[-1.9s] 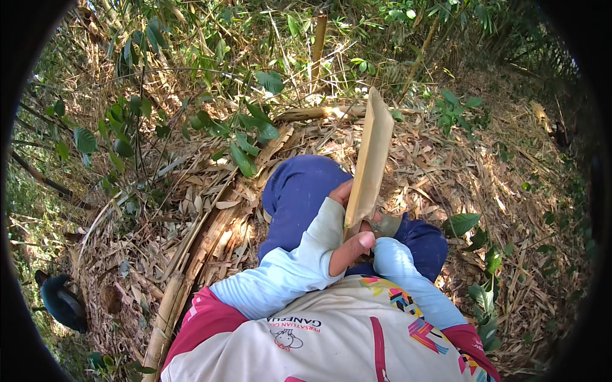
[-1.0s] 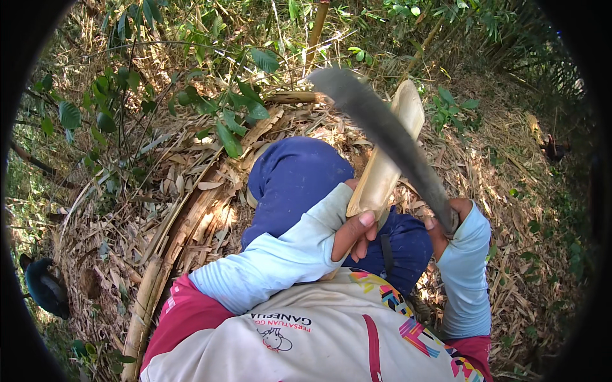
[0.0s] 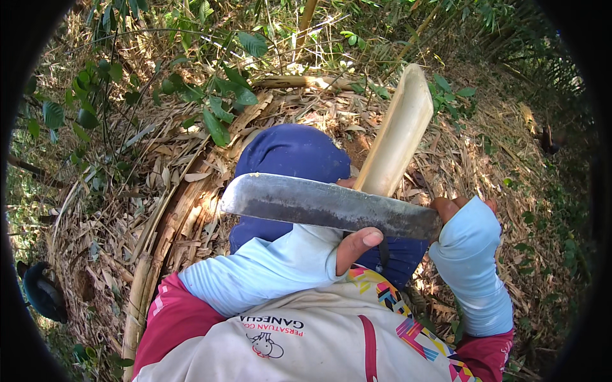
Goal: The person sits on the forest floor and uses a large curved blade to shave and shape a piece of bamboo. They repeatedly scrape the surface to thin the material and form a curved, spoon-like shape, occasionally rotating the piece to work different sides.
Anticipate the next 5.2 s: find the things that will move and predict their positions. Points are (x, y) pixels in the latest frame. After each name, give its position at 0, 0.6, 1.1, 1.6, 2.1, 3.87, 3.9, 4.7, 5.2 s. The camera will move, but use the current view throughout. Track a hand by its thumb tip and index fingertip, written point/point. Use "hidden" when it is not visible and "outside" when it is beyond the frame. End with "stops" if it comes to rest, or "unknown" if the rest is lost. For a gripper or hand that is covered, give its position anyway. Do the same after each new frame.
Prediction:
curved machete with wooden handle: (352, 209) (356, 211) (373, 188) (404, 148) (370, 231) (382, 214) (383, 214) (389, 207) (396, 196)
left hand: (384, 237)/(381, 198) (378, 231)/(376, 186) (390, 233)/(384, 186) (379, 232)/(375, 190) (375, 247)/(380, 181) (385, 234)/(379, 181) (385, 233)/(380, 179) (392, 223)/(390, 202) (392, 210)/(387, 193)
right hand: (438, 228)/(436, 210) (432, 237)/(434, 216) (454, 218)/(453, 196) (470, 210)/(472, 187) (438, 255)/(439, 226) (445, 253)/(451, 224) (445, 253)/(451, 225) (451, 246)/(456, 222) (461, 228)/(464, 207)

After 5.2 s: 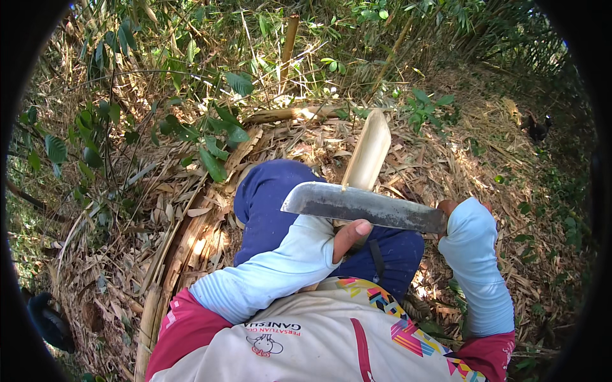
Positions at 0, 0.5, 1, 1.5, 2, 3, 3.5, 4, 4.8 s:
carved bamboo scoop: (357, 191) (347, 205) (351, 198) (354, 208) (349, 201) (350, 208) (352, 203) (355, 208) (348, 200)
curved machete with wooden handle: (381, 211) (438, 161) (375, 228) (456, 137) (373, 235) (370, 245) (377, 232) (433, 146) (391, 218)
left hand: (370, 222)/(367, 208) (370, 244)/(355, 206) (371, 255)/(366, 219) (374, 265)/(355, 205) (372, 263)/(358, 195) (371, 259)/(352, 191) (373, 250)/(360, 199) (368, 249)/(354, 205) (335, 212)/(350, 209)
right hand: (445, 231)/(445, 211) (445, 224)/(458, 200) (429, 256)/(430, 229) (473, 193)/(477, 181) (426, 256)/(427, 230) (430, 252)/(426, 233) (438, 245)/(434, 226) (467, 196)/(470, 175) (390, 258)/(396, 235)

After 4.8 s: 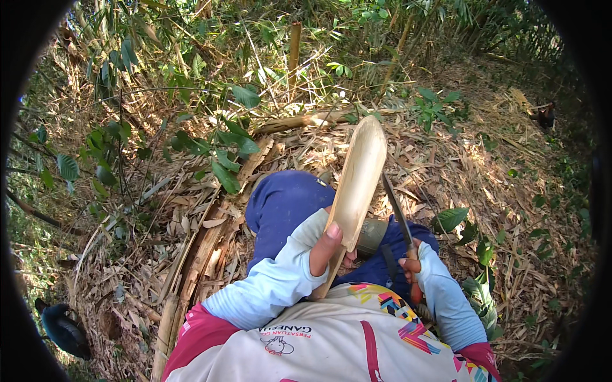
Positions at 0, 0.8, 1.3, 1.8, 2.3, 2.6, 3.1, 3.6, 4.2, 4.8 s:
carved bamboo scoop: (350, 207) (343, 209) (335, 208) (335, 209) (337, 209) (337, 208) (306, 213) (296, 214) (267, 206) (323, 294)
curved machete with wooden handle: (402, 222) (392, 248) (390, 230) (390, 228) (398, 221) (400, 213) (394, 204) (351, 267) (425, 221) (405, 198)
left hand: (336, 221)/(355, 215) (340, 217)/(351, 210) (334, 214)/(341, 203) (334, 214)/(342, 210) (333, 214)/(344, 205) (339, 221)/(341, 198) (300, 241)/(317, 212) (270, 234)/(310, 207) (268, 202)/(272, 185) (314, 314)/(333, 275)
right hand: (401, 261)/(407, 237) (420, 288)/(411, 261) (398, 276)/(404, 247) (395, 272)/(401, 246) (399, 266)/(407, 239) (402, 267)/(410, 236) (405, 305)/(415, 259) (400, 326)/(399, 289) (414, 269)/(429, 235) (395, 250)/(410, 213)

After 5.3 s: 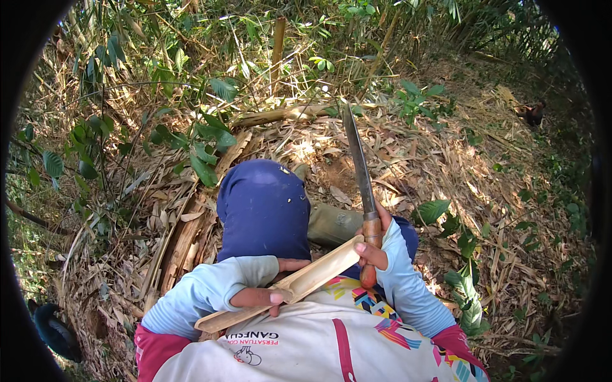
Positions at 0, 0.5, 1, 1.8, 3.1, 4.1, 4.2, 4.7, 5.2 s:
carved bamboo scoop: (295, 286) (302, 284) (303, 283) (302, 283) (294, 258) (228, 181) (229, 181) (234, 185) (246, 181)
curved machete with wooden handle: (364, 186) (378, 185) (385, 176) (382, 176) (401, 155) (370, 163) (374, 161) (388, 154) (398, 153)
left hand: (289, 301)/(306, 267) (278, 291)/(308, 265) (297, 301)/(314, 262) (300, 303)/(313, 261) (292, 271)/(303, 244) (216, 181)/(230, 154) (218, 183)/(236, 156) (227, 190)/(240, 155) (226, 189)/(247, 156)
right hand: (357, 246)/(373, 202) (369, 243)/(384, 200) (373, 236)/(392, 191) (370, 238)/(388, 192) (379, 220)/(407, 174) (345, 248)/(357, 226) (344, 247)/(356, 224) (347, 244)/(361, 217) (355, 234)/(369, 210)

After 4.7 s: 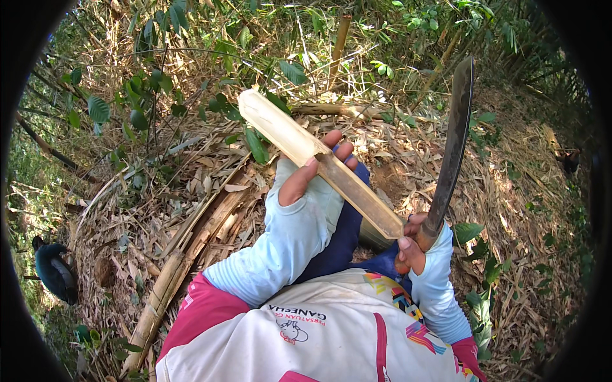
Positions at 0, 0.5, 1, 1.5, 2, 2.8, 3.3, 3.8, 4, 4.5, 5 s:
carved bamboo scoop: (318, 159) (325, 160) (333, 154) (377, 133) (379, 144) (370, 141) stops
curved machete with wooden handle: (450, 165) (460, 166) (462, 166) (470, 161) (343, 201) (323, 209) stops
left hand: (314, 162)/(325, 134) (313, 161)/(332, 137) (366, 199)/(363, 152) (371, 185)/(376, 181) (381, 233)/(373, 182) (373, 218)/(368, 190) (374, 224)/(367, 184) (373, 220)/(368, 193) (376, 215)/(370, 199) (378, 213)/(371, 199) (377, 220)/(369, 204)
right hand: (401, 240)/(415, 218) (410, 232)/(424, 213) (406, 236)/(422, 216) (407, 237)/(421, 221) (407, 235)/(408, 211) (398, 214)/(392, 197) (399, 211)/(397, 200) (402, 209)/(400, 200) (407, 216)/(400, 197) (404, 209)/(403, 200) (399, 213)/(398, 201)

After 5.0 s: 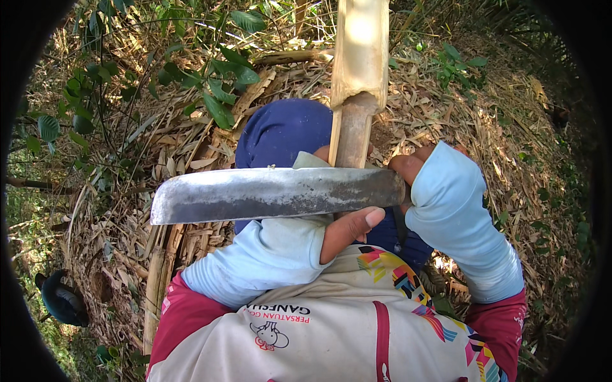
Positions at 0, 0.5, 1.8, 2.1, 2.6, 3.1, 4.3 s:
carved bamboo scoop: (358, 93) (356, 93) (363, 84) (370, 80) (370, 82) stops
curved machete with wooden handle: (304, 192) (299, 197) (298, 185) (296, 174) (299, 178) (301, 176) (303, 171)
left hand: (378, 211)/(363, 181) (375, 216)/(357, 172) (370, 209)/(362, 176) (375, 201)/(373, 183) (378, 199)/(378, 188) (380, 194)/(371, 199) (376, 187)/(364, 196)
right hand: (404, 189)/(402, 174) (405, 197)/(395, 172) (404, 192)/(395, 168) (402, 194)/(395, 164) (404, 195)/(394, 166) (405, 190)/(400, 162) (407, 176)/(406, 161)

